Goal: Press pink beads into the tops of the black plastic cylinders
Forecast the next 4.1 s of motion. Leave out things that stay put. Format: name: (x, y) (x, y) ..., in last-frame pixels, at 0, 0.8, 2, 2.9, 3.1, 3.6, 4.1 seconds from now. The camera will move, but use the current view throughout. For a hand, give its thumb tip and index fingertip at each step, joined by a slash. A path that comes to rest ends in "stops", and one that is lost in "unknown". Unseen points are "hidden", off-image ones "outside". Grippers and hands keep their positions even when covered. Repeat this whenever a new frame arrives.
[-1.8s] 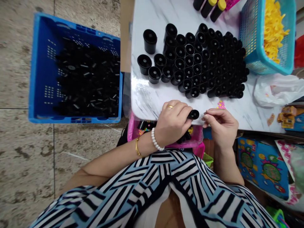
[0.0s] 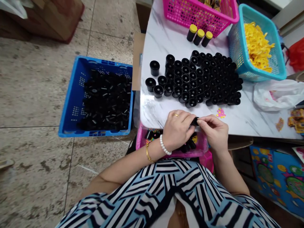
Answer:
black plastic cylinder: (192, 103) (192, 103) (195, 106) (197, 121) stops
left hand: (194, 124)/(196, 117) (192, 131)/(191, 126) (195, 111)/(192, 110) (197, 123)/(197, 117) stops
right hand: (198, 120)/(200, 120) (193, 130)/(197, 125) (205, 130)/(207, 122) (200, 120)/(201, 119) (199, 118)/(204, 116) (198, 118)/(201, 117) (198, 116)/(202, 117)

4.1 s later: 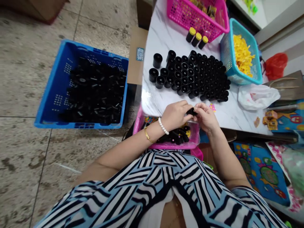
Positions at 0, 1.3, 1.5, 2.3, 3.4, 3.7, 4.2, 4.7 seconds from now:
black plastic cylinder: (153, 75) (153, 75) (153, 75) hidden (185, 114) stops
left hand: (191, 114)/(192, 110) (174, 121)/(172, 111) (157, 91)/(149, 80) unknown
right hand: (193, 107)/(196, 109) (210, 116)/(210, 115) (208, 113)/(209, 108) (201, 116)/(203, 115) (186, 112)/(190, 112) (185, 108)/(189, 109) (187, 108)/(187, 109) (187, 111)/(188, 111)

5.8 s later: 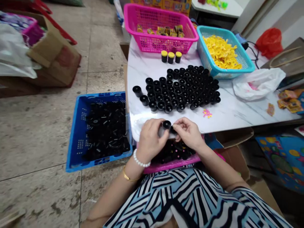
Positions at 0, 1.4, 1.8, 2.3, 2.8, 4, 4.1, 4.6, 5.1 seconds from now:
black plastic cylinder: (173, 129) (192, 131) (190, 129) (190, 128) (190, 128) (190, 141) hidden hidden hidden
black plastic cylinder: (166, 125) (175, 119) (175, 119) (175, 119) (175, 119) (175, 119) (175, 119) (183, 124) (185, 125)
small yellow bead: hidden (199, 121) (199, 121) (196, 124) (194, 127) (185, 142) hidden hidden hidden
left hand: (164, 127)/(163, 120) (191, 135)/(192, 126) (188, 131)/(190, 124) (190, 131)/(190, 123) (190, 130)/(190, 124) (189, 145)/(188, 140) (191, 147)/(186, 140) (184, 127)/(181, 119) (183, 128)/(184, 122)
right hand: (174, 125)/(176, 125) (209, 122)/(208, 120) (206, 122)/(205, 120) (200, 128)/(199, 122) (198, 128)/(197, 128) (190, 134)/(194, 136) (193, 134)/(195, 136) (199, 127)/(199, 121) (190, 128)/(189, 127)

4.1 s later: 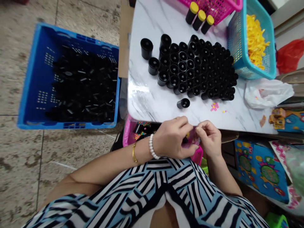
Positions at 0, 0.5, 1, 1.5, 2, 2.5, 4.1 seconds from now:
black plastic cylinder: (183, 103) (192, 112) (193, 114) (193, 114) (192, 116) (192, 115) hidden
black plastic cylinder: (153, 66) (153, 66) (153, 66) (153, 66) (153, 66) (153, 66) (148, 74)
black plastic cylinder: (163, 78) (163, 78) (163, 78) (163, 78) (163, 78) (163, 78) (160, 86)
left hand: (195, 140)/(191, 131) (193, 116)/(191, 107) (192, 117)/(193, 111) (193, 117)/(192, 111) (192, 117)/(193, 111) (191, 117)/(191, 111) (165, 92)/(164, 79)
right hand: (199, 126)/(200, 128) (203, 121)/(206, 114) (199, 120)/(198, 118) (194, 117)/(196, 116) (193, 113)/(198, 115) (192, 111)/(195, 111) unknown

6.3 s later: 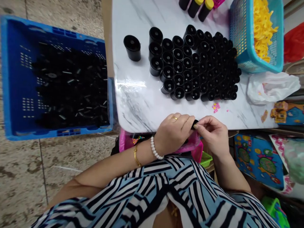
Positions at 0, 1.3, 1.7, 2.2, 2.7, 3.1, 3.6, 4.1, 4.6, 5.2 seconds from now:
black plastic cylinder: (133, 47) (133, 47) (133, 47) (133, 47) (133, 47) (133, 47) (133, 47) (157, 105) (180, 127) (179, 127)
left hand: (196, 128)/(193, 119) (195, 128)/(194, 118) (197, 129)/(194, 118) (196, 128)/(194, 118) (194, 128)/(195, 118) (183, 147)/(189, 141) (141, 89)/(116, 50) (160, 110)/(160, 98) (183, 131)/(181, 120) (182, 131)/(179, 120)
right hand: (195, 126)/(198, 126) (204, 122)/(204, 121) (208, 122)/(209, 120) (197, 127)/(197, 124) (194, 122)/(201, 123) (209, 123)/(208, 127) (232, 112)/(230, 110) (215, 121)/(215, 120) (182, 128)/(183, 128) (180, 125)/(184, 122)

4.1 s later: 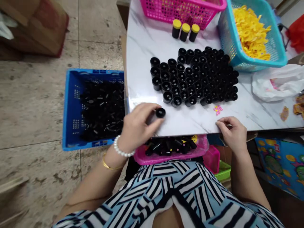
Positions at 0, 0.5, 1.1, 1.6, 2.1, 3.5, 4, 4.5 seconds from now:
black plastic cylinder: (160, 113) (181, 129) (181, 130) (181, 129) (182, 129) (179, 132) (181, 130) hidden
left hand: (163, 117)/(161, 106) (185, 133)/(182, 124) (183, 133)/(181, 124) (182, 132)/(179, 125) (184, 134)/(181, 126) (182, 135)/(182, 128) (184, 135)/(182, 125) (191, 130)/(192, 122)
right hand: (219, 122)/(220, 122) (183, 130)/(184, 130) (181, 128)/(185, 125) (179, 126)/(185, 125) (184, 126)/(186, 124) (177, 132)/(184, 127) (190, 125)/(188, 123) (193, 127)/(190, 124)

